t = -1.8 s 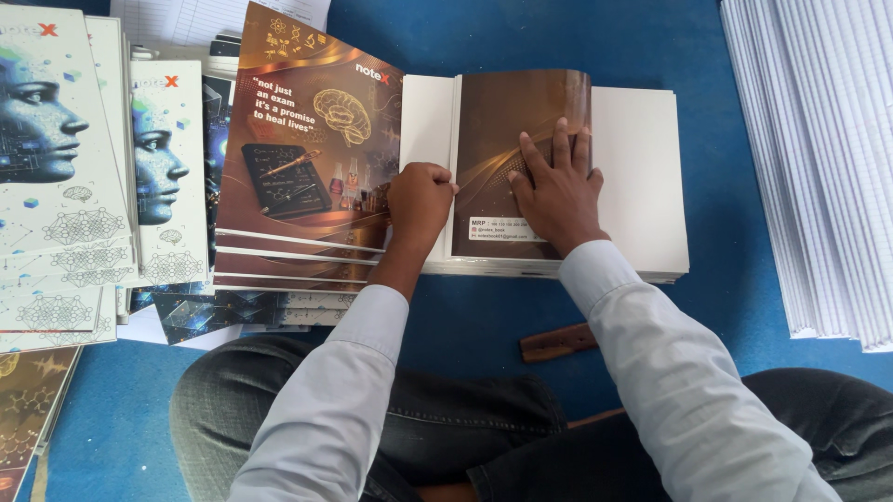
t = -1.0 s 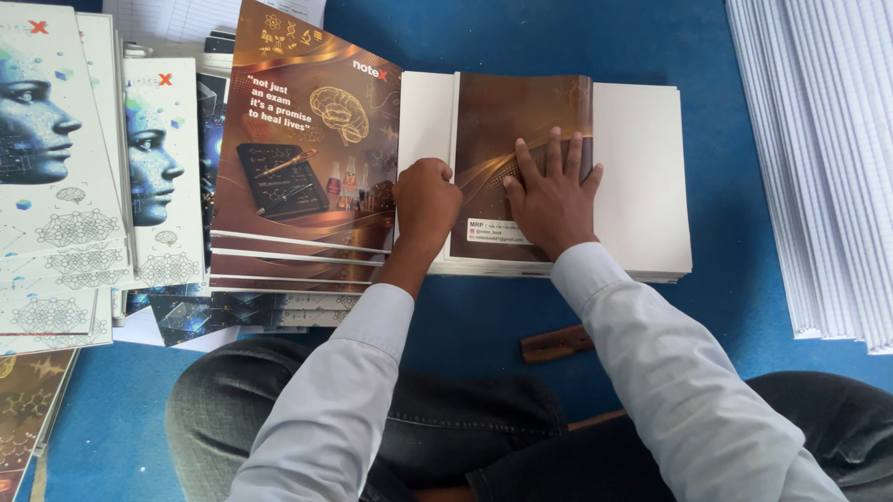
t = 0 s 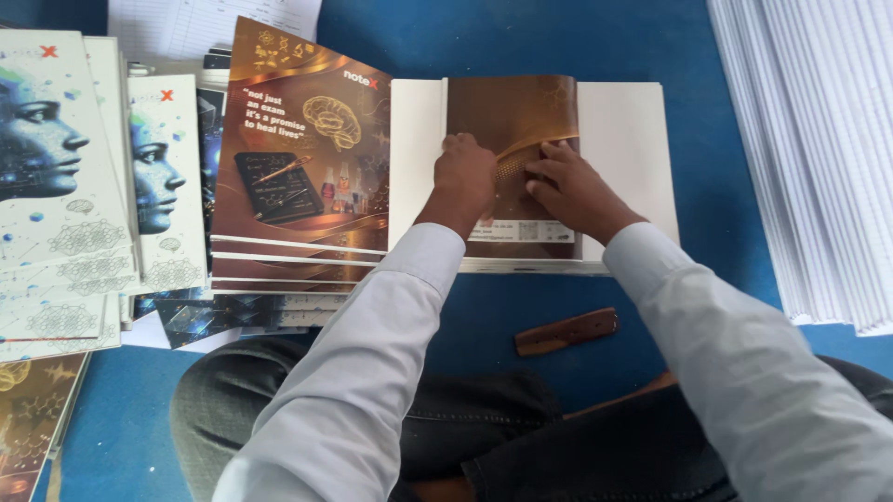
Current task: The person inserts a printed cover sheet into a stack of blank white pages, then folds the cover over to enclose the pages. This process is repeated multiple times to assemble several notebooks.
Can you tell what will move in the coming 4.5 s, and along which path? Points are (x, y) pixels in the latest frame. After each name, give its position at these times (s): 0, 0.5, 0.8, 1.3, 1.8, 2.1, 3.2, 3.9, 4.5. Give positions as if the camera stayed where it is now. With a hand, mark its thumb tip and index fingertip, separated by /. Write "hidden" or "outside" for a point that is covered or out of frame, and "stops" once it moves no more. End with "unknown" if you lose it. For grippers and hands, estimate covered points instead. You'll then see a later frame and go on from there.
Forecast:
wooden creasing block: (565, 335) (545, 337) (543, 321) (554, 236) (552, 193) (562, 134) (552, 193) (549, 281) (554, 294)
left hand: (485, 221)/(477, 170) (477, 222)/(492, 149) (478, 224)/(494, 152) (477, 226)/(490, 154) (477, 251)/(487, 158) (481, 251)/(491, 159) (482, 245)/(492, 158) (478, 252)/(490, 159) (509, 239)/(489, 173)
right hand: (528, 183)/(526, 166) (557, 343)/(554, 320) (553, 328)/(544, 314) (566, 244)/(545, 213) (570, 203)/(556, 173) (576, 150)/(566, 120) (568, 205)/(553, 176) (557, 289)/(539, 272) (568, 197)/(572, 212)

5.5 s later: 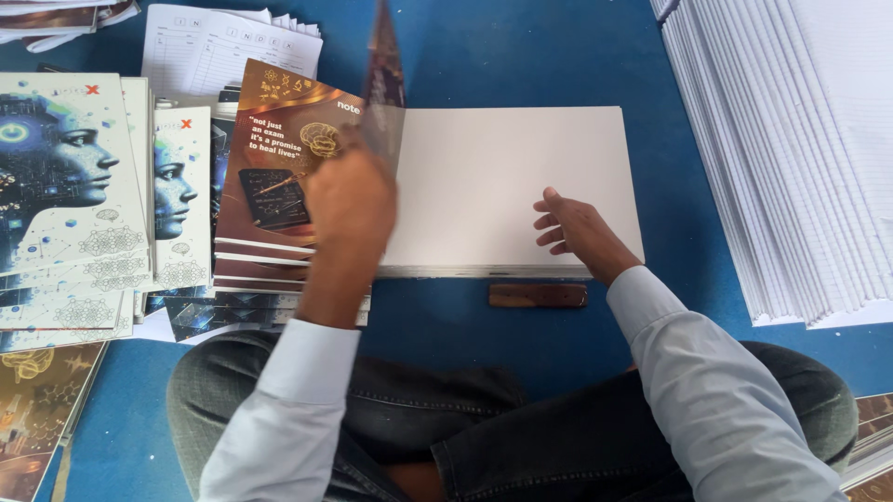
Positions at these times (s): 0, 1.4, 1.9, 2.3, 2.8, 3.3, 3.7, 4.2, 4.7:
brown-covered notebook: (381, 119) (301, 159) (296, 162) (133, 97) (44, 150) (54, 154) (213, 161) (256, 170) (291, 177)
bunch of brown notebooks: (289, 188) (296, 235) (288, 212) (138, 147) (48, 185) (60, 189) (58, 179) (77, 176) (93, 178)
left hand: (372, 157)/(348, 137) (273, 191)/(241, 208) (265, 186)/(242, 169) (94, 154)/(92, 129) (25, 194)/(14, 185) (29, 191)/outside (163, 200)/(120, 166) (202, 199)/(158, 169) (292, 204)/(267, 170)
right hand: (548, 189)/(538, 212) (536, 205)/(534, 222) (537, 207)/(532, 227) (539, 213)/(536, 231) stops

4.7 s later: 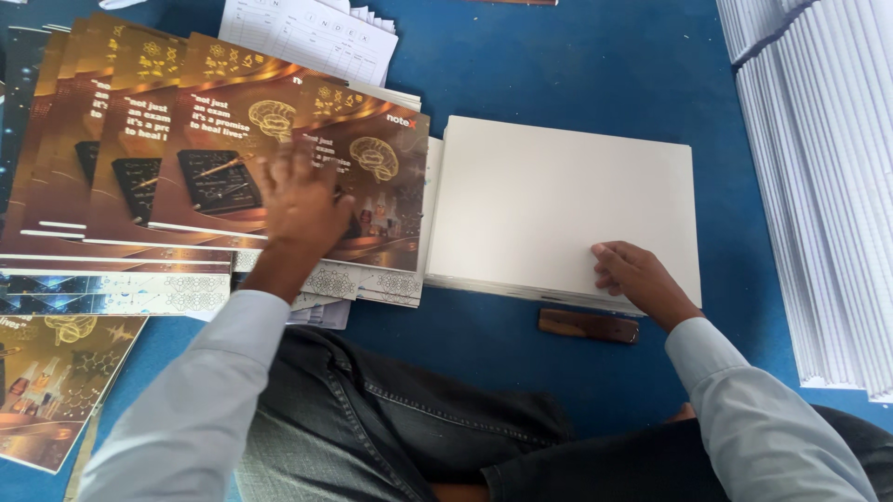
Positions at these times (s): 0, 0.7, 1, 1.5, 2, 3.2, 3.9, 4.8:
brown-covered notebook: (356, 174) (376, 174) stops
brown-covered notebook: (564, 209) (571, 208) (581, 205) (592, 200) (614, 202) (561, 192) (551, 198) (554, 203)
bunch of brown notebooks: (167, 153) (193, 151) stops
left hand: (351, 201)/(330, 164) (492, 237)/(455, 206) (490, 232)/(455, 207) (456, 195)/(444, 185) (470, 210)/(463, 202) (486, 220)/(481, 208) (491, 218)/(486, 210) (495, 215)/(496, 203)
right hand: (599, 245)/(595, 254) (667, 242)/(698, 260) (709, 236)/(722, 240) (734, 236)/(735, 236) (764, 209)/(749, 210) (540, 223)/(572, 160) (520, 223)/(553, 171) (517, 220)/(552, 177)

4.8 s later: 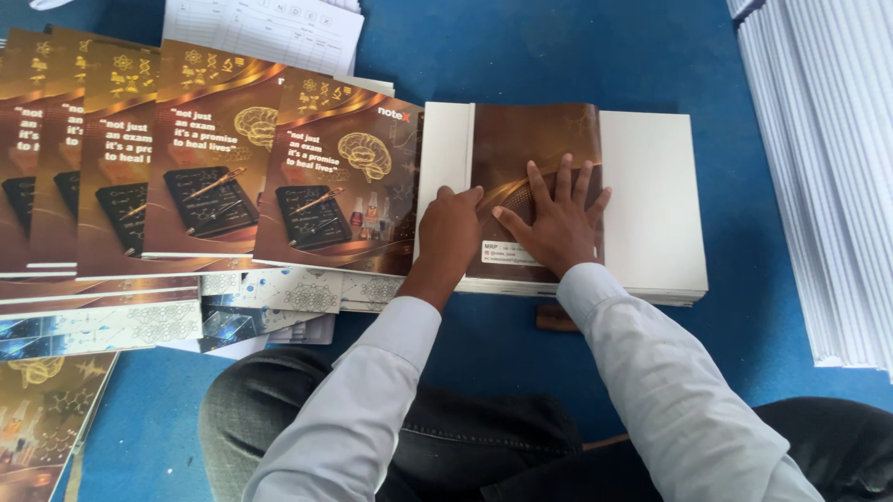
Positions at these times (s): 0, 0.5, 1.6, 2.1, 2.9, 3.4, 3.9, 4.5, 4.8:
wooden creasing block: (561, 318) (561, 318) (576, 259) (584, 173) (577, 131) (581, 265) (576, 352) stops
brown-covered notebook: (534, 192) (530, 190) (526, 189) (529, 194) (528, 198) (528, 198) (527, 200) (520, 194) (489, 178)
left hand: (473, 208)/(474, 195) (504, 257)/(488, 218) (502, 252)/(518, 189) (505, 243)/(525, 191) (501, 241)/(523, 192) (501, 243)/(526, 193) (506, 226)/(525, 191) (596, 278)/(553, 199) (544, 238)/(519, 184)
right hand: (496, 213)/(532, 164) (555, 239)/(566, 236) (592, 272)/(577, 236) (597, 186)/(591, 152) (591, 144)/(584, 113) (597, 280)/(576, 246) (586, 285)/(588, 274) (609, 227)/(579, 242) (610, 237)/(594, 241)

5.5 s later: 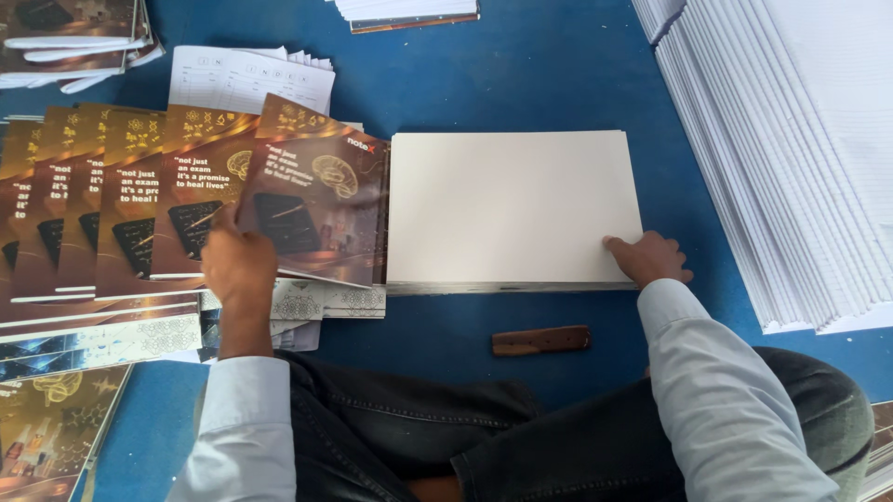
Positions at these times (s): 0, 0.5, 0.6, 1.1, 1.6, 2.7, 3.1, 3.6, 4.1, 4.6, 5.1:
brown-covered notebook: (512, 206) (512, 202) (515, 199) (508, 191) (530, 193) (490, 175) (486, 194) stops
left hand: (246, 226)/(235, 206) (245, 240)/(231, 222) (257, 230)/(248, 211) (369, 202)/(378, 210) (410, 221)/(405, 206) (422, 225)/(418, 212) (419, 226)/(419, 212) (427, 223)/(422, 217) (428, 224)/(422, 216) (423, 221)/(423, 215) (435, 212)/(438, 206)
right hand: (609, 243)/(644, 245) (627, 223)/(645, 221) (636, 215)/(646, 209) (646, 207)/(650, 203) (662, 185)/(662, 186) (479, 211)/(490, 153) (470, 229)/(496, 157) (458, 232)/(486, 164) (457, 233)/(485, 169) (456, 234)/(485, 173) (457, 226)/(489, 172)

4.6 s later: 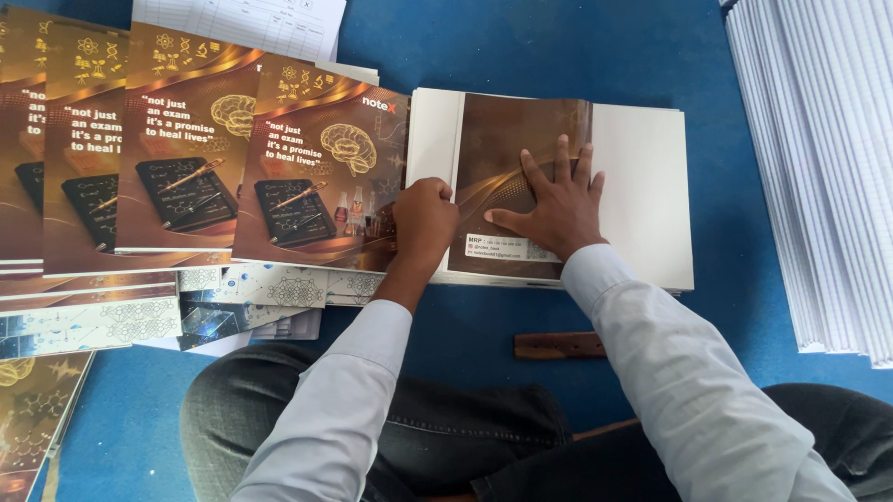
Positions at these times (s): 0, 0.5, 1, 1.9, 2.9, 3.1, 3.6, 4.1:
wooden creasing block: (562, 346) (562, 346) (562, 346) (558, 266) (582, 123) (580, 93) (570, 143) (574, 261)
left hand: (448, 203)/(449, 195) (465, 193)/(467, 186) (494, 241)/(487, 184) (493, 231)/(505, 168) (491, 208)/(508, 170) (485, 213)/(507, 170) (492, 203)/(506, 172) (492, 196)/(498, 173)
right hand: (486, 222)/(525, 153) (490, 213)/(529, 153) (553, 227)/(565, 220) (572, 274)/(554, 255) (588, 137)/(591, 105) (586, 112)/(592, 80) (588, 156)/(579, 133) (585, 265)/(572, 240)

